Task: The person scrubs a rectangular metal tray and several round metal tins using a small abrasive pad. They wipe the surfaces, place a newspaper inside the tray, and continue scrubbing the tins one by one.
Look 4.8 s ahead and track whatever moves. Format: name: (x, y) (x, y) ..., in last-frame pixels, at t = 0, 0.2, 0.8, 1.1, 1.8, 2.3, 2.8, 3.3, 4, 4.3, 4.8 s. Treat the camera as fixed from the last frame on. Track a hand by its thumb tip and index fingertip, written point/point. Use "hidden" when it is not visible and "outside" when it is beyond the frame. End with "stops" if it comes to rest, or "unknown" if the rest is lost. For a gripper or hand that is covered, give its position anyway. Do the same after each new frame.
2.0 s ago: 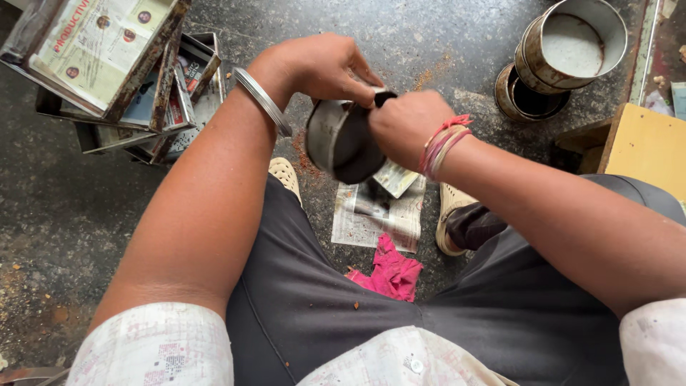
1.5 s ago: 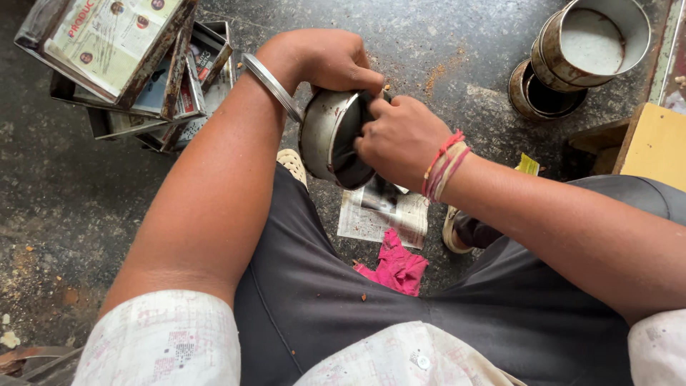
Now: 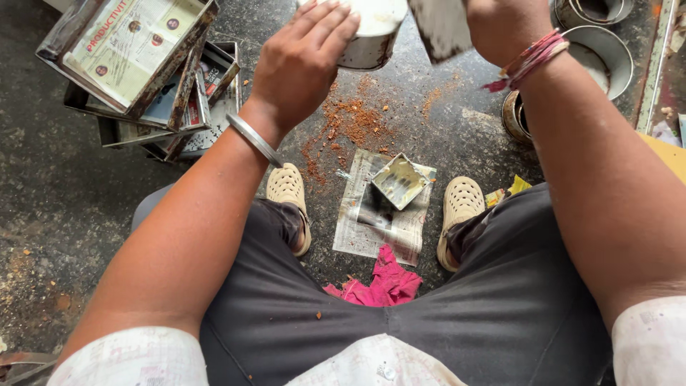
small round metal tin: (367, 30) (356, 33) (300, 49) (361, 61) (359, 76) (363, 80) (360, 75) (358, 70) (365, 65) (396, 70) (408, 60)
flat rectangular metal scraper: (441, 28) (458, 2) (391, 114) (351, 214) (343, 230) stops
left hand: (334, 40)/(354, 10) (319, 42)/(339, 16) (297, 47)/(277, 39) (351, 54)/(327, 43) (354, 73)/(336, 52) (359, 73)/(341, 59) unknown
right hand: (487, 1)/(487, 13) (478, 4)/(482, 16) (405, 115)/(401, 114) (362, 209)/(363, 205) (394, 158)/(393, 174) (397, 180)/(399, 178) (399, 169)/(397, 177) (390, 195)/(389, 187) (450, 73)/(411, 42) (396, 123)/(376, 105) (410, 102)/(392, 74)

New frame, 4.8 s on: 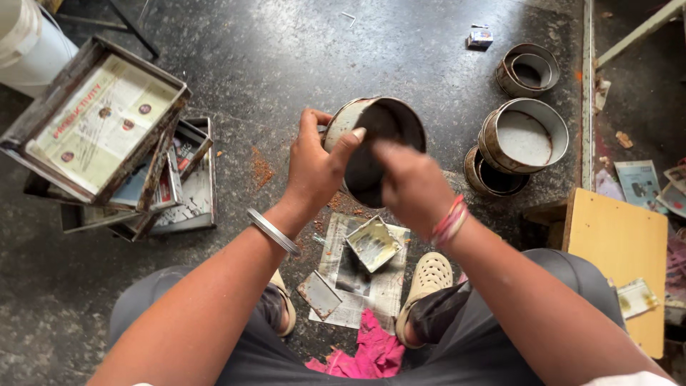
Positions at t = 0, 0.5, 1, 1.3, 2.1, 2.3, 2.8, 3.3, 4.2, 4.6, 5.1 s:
small round metal tin: (375, 148) (361, 141) (382, 159) (376, 162) (385, 163) (400, 148) (384, 145) (400, 147) (390, 158) (421, 113) (364, 166)
left hand: (357, 135)/(329, 124) (349, 133)/(323, 121) (368, 146)/(353, 118) (365, 158)/(354, 120) (387, 167)/(374, 123) (393, 161)/(378, 112) (390, 140)/(359, 104) (391, 142)/(374, 118) (384, 155)/(364, 133) (406, 143)/(383, 100) (362, 162)/(349, 132)
right hand: (379, 184)/(361, 160) (368, 184)/(348, 162) (400, 205)/(381, 176) (341, 242)/(339, 205) (384, 233)/(375, 207) (358, 235)/(348, 193) (347, 223)/(342, 200) (372, 213)/(362, 195) (356, 226)/(348, 200) (383, 195)/(373, 175) (355, 235)/(351, 209)

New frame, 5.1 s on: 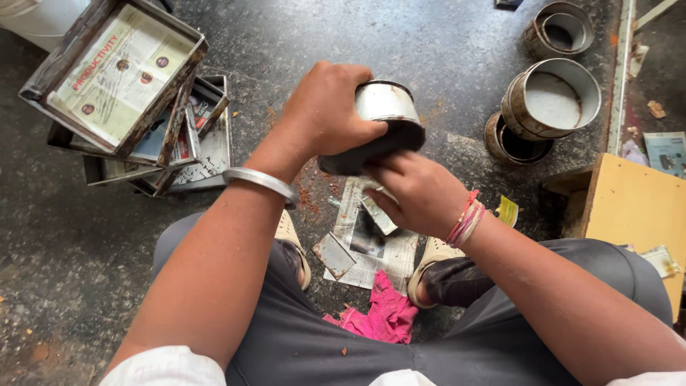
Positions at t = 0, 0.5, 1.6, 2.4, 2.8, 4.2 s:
small round metal tin: (381, 127) (377, 134) (364, 136) (354, 117) (359, 122) (358, 109)
left hand: (380, 122)/(366, 91) (378, 123)/(365, 98) (369, 128)/(373, 103) (364, 112)/(349, 88) (370, 117)/(356, 93) (363, 89)/(351, 61)
right hand: (368, 199)/(365, 172) (371, 206)/(365, 180) (376, 208)/(379, 197) (436, 138)/(422, 142) (421, 151)/(434, 142) (411, 195)/(413, 195)

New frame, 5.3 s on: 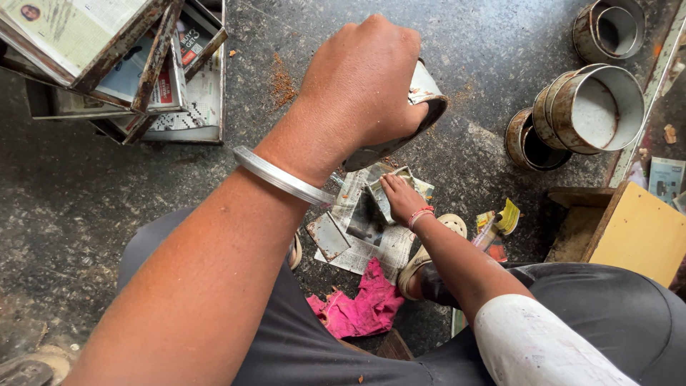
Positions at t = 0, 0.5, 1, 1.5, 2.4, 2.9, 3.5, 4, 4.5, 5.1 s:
small round metal tin: (407, 116) (440, 119) (648, 272) outside outside outside (636, 241) (505, 165) (523, 173) (524, 195)
dark purplish newspaper piece: hidden hidden hidden (524, 334) (534, 353) (540, 365) outside (489, 158) (497, 164) (495, 198)
left hand: (419, 97)/(401, 65) (443, 103)/(415, 69) (577, 146)/(520, 161) outside outside outside (543, 105)/(496, 122) (442, 90)/(417, 119) (463, 102)/(433, 123) (478, 125)/(442, 132)
right hand: (394, 198)/(384, 177) (416, 143)/(420, 130) (648, 263)/(666, 229) (502, 363)/(505, 360) (487, 328)/(500, 336) (537, 354)/(537, 361) outside (510, 199)/(486, 149) (485, 192)/(470, 140) (475, 187)/(485, 155)

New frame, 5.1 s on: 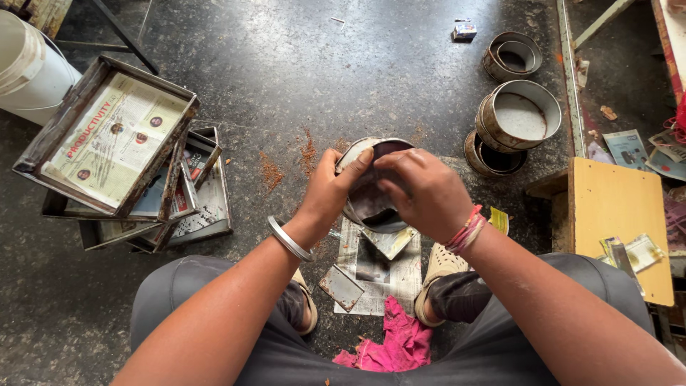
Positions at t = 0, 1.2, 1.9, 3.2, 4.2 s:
small round metal tin: (377, 184) (392, 267) (340, 311) stops
flat rectangular metal scraper: (341, 287) (341, 287) hidden (685, 117) (624, 48)
large rusty round metal tin: (521, 115) (521, 115) (521, 115) (521, 115) (452, 146)
dark purplish newspaper piece: (373, 193) (394, 271) (340, 313) stops
right hand: (383, 194)/(379, 171) (400, 253)/(398, 241) (388, 236)/(386, 227) (676, 119)/(676, 118) (618, 74)/(619, 62)

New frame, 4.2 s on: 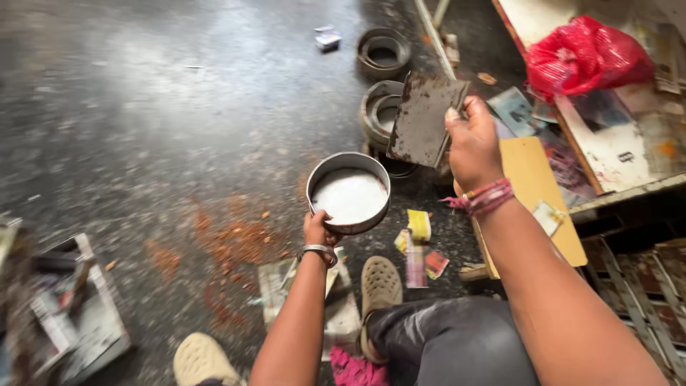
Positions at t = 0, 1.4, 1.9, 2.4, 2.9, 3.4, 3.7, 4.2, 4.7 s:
flat rectangular metal scraper: (426, 120) (180, 298) outside (221, 300) (239, 271) (241, 267) (221, 285) (210, 299) (175, 354)
large rusty round metal tin: (348, 194) outside outside outside outside outside outside outside outside
left hand: (327, 207)/(323, 206) (194, 366)/(132, 312) (161, 383)/(165, 296) (162, 359)/(57, 304) (224, 382)/(140, 327) outside/(116, 334) outside/(149, 329) outside/(157, 318) (190, 382)/(159, 304)
right hand: (448, 114)/(443, 103) (266, 265)/(216, 228) (205, 309)/(148, 318) (271, 272)/(260, 226) (271, 255)/(274, 204) (281, 252)/(270, 204) (255, 256)/(253, 215) (248, 264)/(248, 223) (228, 303)/(217, 274)

